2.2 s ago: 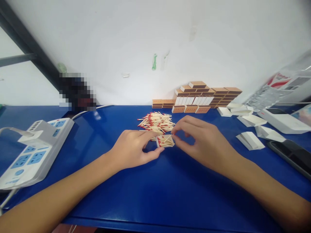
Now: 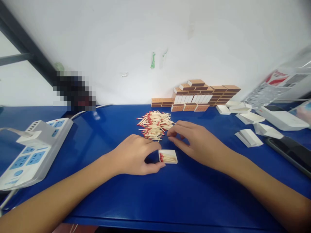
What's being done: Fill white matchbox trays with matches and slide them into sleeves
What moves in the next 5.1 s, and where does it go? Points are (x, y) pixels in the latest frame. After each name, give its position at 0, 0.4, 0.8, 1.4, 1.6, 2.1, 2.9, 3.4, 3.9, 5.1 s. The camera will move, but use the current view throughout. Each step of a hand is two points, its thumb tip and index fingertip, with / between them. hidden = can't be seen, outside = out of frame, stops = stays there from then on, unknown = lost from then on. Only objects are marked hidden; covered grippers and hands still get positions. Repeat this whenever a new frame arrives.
white matchbox tray: (168, 157) (167, 146) (166, 150) (167, 152) (168, 152) (167, 149) (165, 146) (165, 145) (165, 147) (165, 147)
red-tipped match: (166, 133) (167, 131) (166, 149) hidden hidden hidden hidden hidden hidden hidden
small bunch of matches: hidden hidden hidden hidden (167, 128) (169, 131) (173, 134) (171, 136) (165, 147) (164, 147)
left hand: (162, 163)/(157, 154) (163, 154)/(157, 144) (162, 156)/(156, 148) (162, 159)/(156, 151) (163, 159)/(156, 150) (162, 157)/(156, 148) (161, 153)/(156, 143) (161, 152)/(155, 143) (162, 154)/(155, 146) (161, 154)/(155, 147)
right hand: (171, 138)/(169, 140) (172, 131)/(173, 133) (172, 148)/(174, 152) (174, 136)/(174, 138) (174, 129)/(174, 129) (174, 130)/(177, 133) (175, 132)/(178, 136) (174, 135)/(178, 139) (167, 146)/(170, 149) (169, 147)/(171, 149)

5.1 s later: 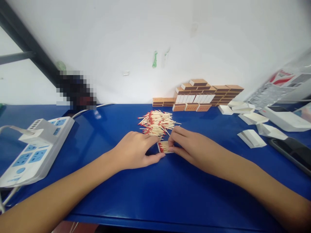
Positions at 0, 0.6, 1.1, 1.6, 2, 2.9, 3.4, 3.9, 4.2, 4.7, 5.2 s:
small bunch of matches: hidden hidden hidden hidden (166, 130) (167, 129) (174, 130) (171, 131) (172, 130) (174, 131) (176, 131)
right hand: (170, 146)/(172, 149) (168, 146)/(170, 150) (171, 148)/(176, 151) (174, 138)/(178, 142) (171, 133)/(175, 136) (173, 129)/(174, 131) (180, 130)/(183, 131) (177, 130)/(177, 130) (177, 130)/(179, 131) (178, 130)/(181, 133) (180, 130)/(183, 133)

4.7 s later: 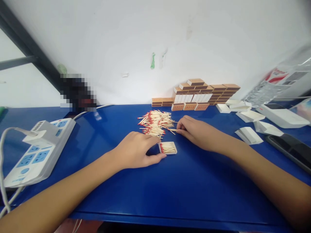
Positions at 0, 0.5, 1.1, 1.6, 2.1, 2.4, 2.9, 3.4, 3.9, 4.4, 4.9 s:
small bunch of matches: (173, 130) (175, 131) (174, 131) (167, 144) (167, 144) (166, 145) (166, 145) (167, 146) (166, 146) hidden hidden
right hand: (177, 130)/(180, 132) (179, 130)/(182, 133) (178, 130)/(181, 133) (173, 141)/(174, 142) (174, 144)/(182, 151) (173, 145)/(181, 149) (173, 145)/(178, 149) (176, 145)/(181, 150) (173, 145)/(176, 149) (170, 146)/(175, 147) (169, 146)/(175, 150)

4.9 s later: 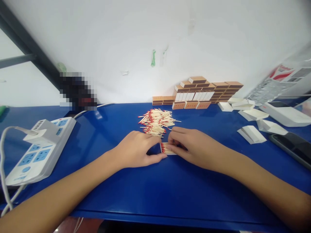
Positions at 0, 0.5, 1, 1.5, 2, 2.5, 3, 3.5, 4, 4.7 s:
white matchbox tray: (169, 149) (168, 148) (168, 147) (169, 148) (169, 148) (170, 151) (172, 154) (175, 159) (168, 148) (171, 155)
red-tipped match: hidden hidden hidden hidden hidden hidden (160, 137) (160, 139) (169, 146) (177, 148)
left hand: (165, 155)/(154, 149) (164, 154)/(155, 147) (164, 154)/(155, 147) (164, 155)/(157, 147) (164, 155)/(158, 146) (164, 158)/(159, 147) (166, 162)/(160, 151) (168, 167)/(161, 155) (164, 156)/(156, 147) (165, 164)/(158, 153)
right hand: (169, 145)/(176, 149) (172, 146)/(176, 149) (173, 146)/(176, 150) (173, 145)/(173, 149) (174, 138)/(177, 142) (177, 135)/(180, 137) (175, 138)/(177, 141) (164, 137)/(167, 140) (173, 144)/(177, 149) (174, 136)/(183, 139)

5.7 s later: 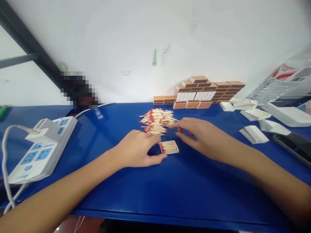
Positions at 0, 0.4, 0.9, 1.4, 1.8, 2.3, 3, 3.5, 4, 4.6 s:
white matchbox tray: (169, 148) (168, 139) (169, 139) (170, 145) stops
red-tipped match: hidden hidden hidden (176, 119) (176, 119) (183, 116) (169, 143) hidden hidden hidden
left hand: (165, 155)/(157, 146) (163, 146)/(158, 138) (164, 147)/(159, 138) (166, 153)/(159, 144) (167, 154)/(160, 145) (167, 153)/(161, 145) (163, 151)/(160, 139) (164, 151)/(159, 142) (167, 155)/(162, 145) (165, 152)/(160, 144)
right hand: (179, 133)/(172, 133) (176, 121)/(176, 123) (175, 125)/(175, 127) (182, 120)/(184, 122) (181, 121)/(184, 122) (189, 117)/(192, 119) (175, 143)/(178, 147) (178, 130)/(180, 133) (184, 121)/(188, 125) (180, 124)/(181, 124)

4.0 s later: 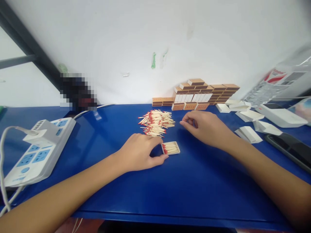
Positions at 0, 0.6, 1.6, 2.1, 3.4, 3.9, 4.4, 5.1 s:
white matchbox tray: (171, 148) (169, 146) (168, 144) (166, 142) (168, 144) (165, 134) (162, 127) (162, 126)
orange-brown matchbox sleeve: (231, 86) (231, 86) (231, 86) (231, 86) (231, 86) (234, 84) (214, 96) (177, 119)
left hand: (167, 155)/(162, 146) (165, 153)/(160, 146) (163, 151)/(157, 144) (162, 149)/(156, 143) (163, 150)/(160, 143) (160, 143)/(157, 133) (157, 135)/(152, 128) (158, 134)/(154, 124)
right hand: (183, 123)/(186, 126) (179, 125)/(180, 126) (175, 126)/(177, 127) (177, 129)/(179, 131) (225, 91)/(227, 93) (230, 83)/(239, 88) unknown

